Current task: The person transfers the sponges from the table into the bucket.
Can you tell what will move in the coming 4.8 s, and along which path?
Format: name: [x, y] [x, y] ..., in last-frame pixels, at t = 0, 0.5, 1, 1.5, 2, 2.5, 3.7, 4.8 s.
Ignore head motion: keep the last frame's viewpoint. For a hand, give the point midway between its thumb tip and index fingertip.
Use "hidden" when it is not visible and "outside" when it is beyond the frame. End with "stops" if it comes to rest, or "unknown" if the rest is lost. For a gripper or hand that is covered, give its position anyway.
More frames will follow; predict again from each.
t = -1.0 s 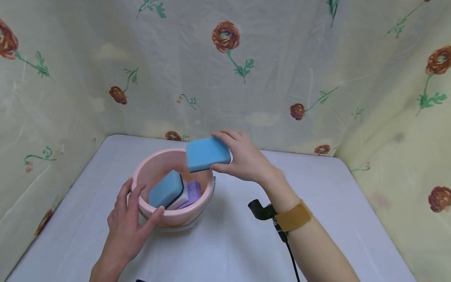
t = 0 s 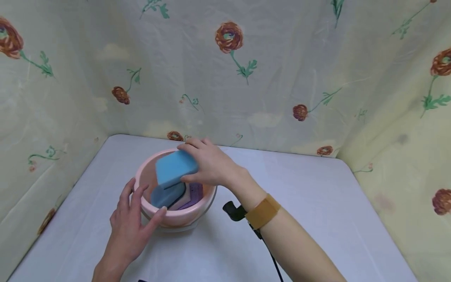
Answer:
blue sponge with dark scouring pad: [175, 168] [166, 175] [165, 179] [163, 184] [164, 184] [164, 184] [168, 180] [168, 180]
right hand: [191, 162] [183, 167] [181, 170] [177, 175] [178, 176] [179, 174] [221, 167] unknown

